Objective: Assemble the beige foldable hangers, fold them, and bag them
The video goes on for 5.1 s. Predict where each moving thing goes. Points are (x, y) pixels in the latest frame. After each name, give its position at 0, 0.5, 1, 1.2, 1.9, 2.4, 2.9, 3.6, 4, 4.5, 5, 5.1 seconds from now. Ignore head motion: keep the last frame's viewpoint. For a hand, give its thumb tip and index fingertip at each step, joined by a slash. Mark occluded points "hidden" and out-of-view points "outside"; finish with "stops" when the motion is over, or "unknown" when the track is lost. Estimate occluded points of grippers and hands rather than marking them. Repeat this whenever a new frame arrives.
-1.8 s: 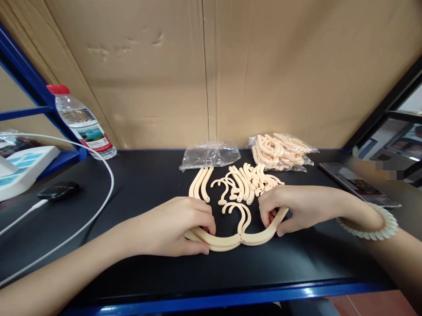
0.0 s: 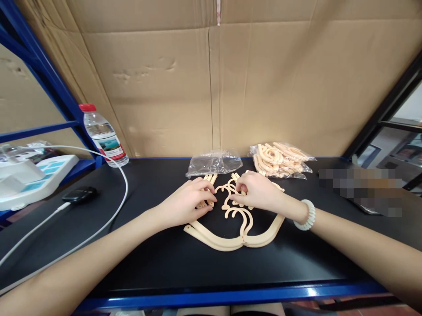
beige curved hanger arm: hidden hidden hidden hidden hidden (197, 189) (209, 184) (207, 176) (201, 180) (194, 189) (194, 194) (193, 198)
beige hanger hook: (235, 189) (235, 190) (235, 190) (235, 190) (236, 189) (238, 180) (237, 171) (237, 174) (243, 165) (240, 177) (242, 183) (241, 184)
left hand: (210, 206)/(216, 205) (211, 206)/(217, 204) (217, 207)/(226, 209) (214, 204)/(226, 201) (210, 203)/(216, 204) (214, 200)/(218, 202) (209, 183)/(216, 184) (217, 193)/(212, 184) (222, 197)/(209, 170) (224, 200)/(211, 195) (227, 206)/(212, 201) (227, 206)/(214, 203)
right hand: (232, 195)/(239, 195) (245, 184)/(247, 190) (241, 183)/(241, 187) (247, 176)/(246, 182) (235, 195)/(243, 198) (238, 185)/(246, 188) (244, 176)/(251, 176) (246, 173)/(246, 169) (242, 182)/(243, 174) (233, 191)/(237, 192) (231, 200)/(232, 201) (231, 201)/(233, 202)

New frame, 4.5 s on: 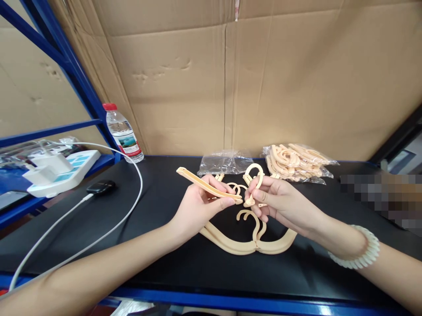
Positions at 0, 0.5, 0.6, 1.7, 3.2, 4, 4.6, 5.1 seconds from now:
beige curved hanger arm: (208, 188) (209, 194) (208, 198) (206, 195) (201, 195) stops
beige hanger hook: (256, 178) (258, 185) (257, 186) (264, 185) (241, 178) stops
left hand: (238, 201)/(224, 195) (242, 208)/(226, 202) (242, 208)/(228, 204) (245, 209)/(225, 206) (241, 206)/(238, 205) (240, 200)/(238, 198) stops
right hand: (249, 193)/(252, 194) (246, 202)/(247, 203) (247, 204)/(247, 204) (243, 203)/(249, 202) (261, 174)/(259, 180) (259, 199)/(252, 200) (253, 201)/(253, 206) (253, 202)/(252, 206)

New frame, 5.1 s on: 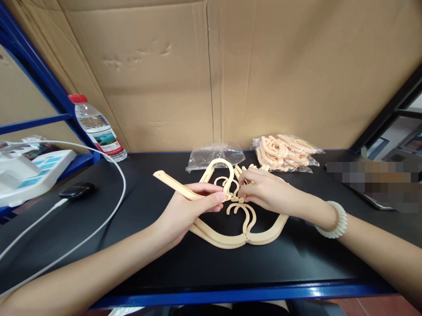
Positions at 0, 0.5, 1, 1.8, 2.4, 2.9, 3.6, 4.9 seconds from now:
beige curved hanger arm: (186, 192) (185, 192) (186, 191) (184, 191) (182, 193) (184, 195) (182, 198) (182, 203)
beige hanger hook: (228, 169) (227, 169) (226, 169) (226, 167) (224, 168) (230, 180) (230, 189) (230, 184)
beige curved hanger arm: (242, 183) (241, 172) (249, 161) (238, 157) (257, 173) (254, 169) (262, 172) (268, 179)
left hand: (228, 195)/(226, 192) (229, 193)/(226, 190) (229, 194)/(225, 191) (228, 193)/(225, 190) (226, 195)/(224, 191) (228, 209)/(227, 209) (229, 213)/(232, 210) (230, 207)/(230, 209)
right hand: (242, 196)/(242, 199) (253, 165)/(244, 167) (263, 147)/(256, 149) (246, 171)/(240, 169) (236, 194)/(235, 186) (233, 205)/(233, 193) (233, 207)/(236, 196) (231, 208)/(239, 201)

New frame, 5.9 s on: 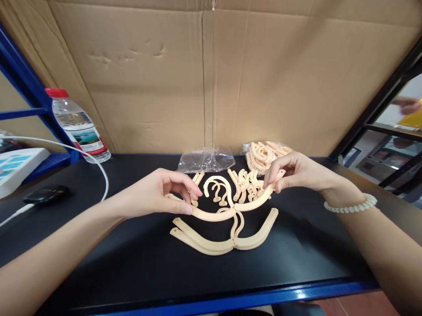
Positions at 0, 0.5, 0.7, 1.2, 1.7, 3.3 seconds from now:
beige curved hanger arm: (199, 213) (202, 224) (203, 231) stops
beige hanger hook: (224, 184) (227, 202) (229, 207) (230, 208) stops
beige curved hanger arm: (263, 198) (263, 215) (260, 222) (260, 225) stops
left hand: (194, 213)/(199, 201) (197, 225)/(202, 225) (197, 228)/(203, 231) (200, 230)/(208, 231) (200, 208)/(207, 210) (187, 191)/(198, 196)
right hand: (273, 191)/(272, 186) (276, 216)/(264, 209) (267, 217)/(260, 218) (266, 218)/(260, 222) (255, 189)/(249, 192) (251, 187)/(229, 191)

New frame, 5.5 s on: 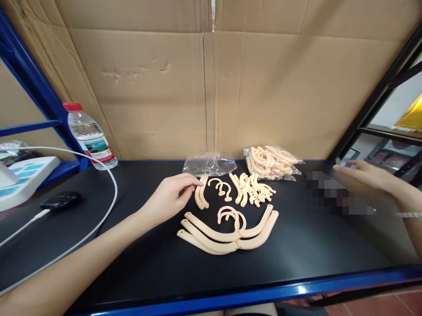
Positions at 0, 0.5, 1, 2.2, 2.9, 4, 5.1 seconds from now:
beige hanger hook: (227, 189) (227, 189) (227, 189) (225, 187) (229, 179) (247, 178) (240, 189)
left hand: (195, 186)/(204, 188) (196, 187)/(205, 188) (196, 188)/(204, 188) (198, 199)/(207, 194) (199, 199)/(203, 205) (206, 195)/(219, 195) (204, 207)/(222, 206)
right hand: (337, 162)/(347, 165) (321, 181)/(332, 176) unknown

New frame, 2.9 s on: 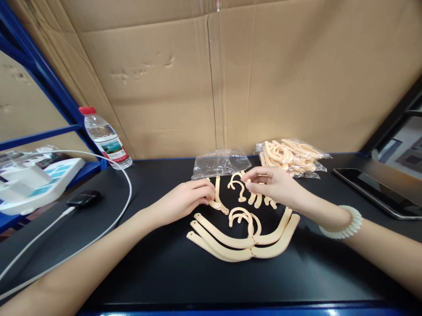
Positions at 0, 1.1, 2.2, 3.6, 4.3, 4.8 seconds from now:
beige curved hanger arm: (211, 197) (201, 190) (198, 202) (206, 176) (178, 194) (181, 196)
beige hanger hook: (240, 178) (262, 179) (254, 191) (266, 174) (222, 166) (225, 167)
left hand: (208, 199)/(212, 206) (215, 196)/(229, 196) (213, 211)/(233, 209) (230, 209)/(212, 191) (223, 196)/(206, 200) (223, 197)/(208, 200)
right hand: (246, 187)/(243, 183) (246, 198)/(245, 196) (237, 216)/(244, 212) (240, 195)/(241, 194) (249, 177)/(247, 174) (259, 178)/(255, 181)

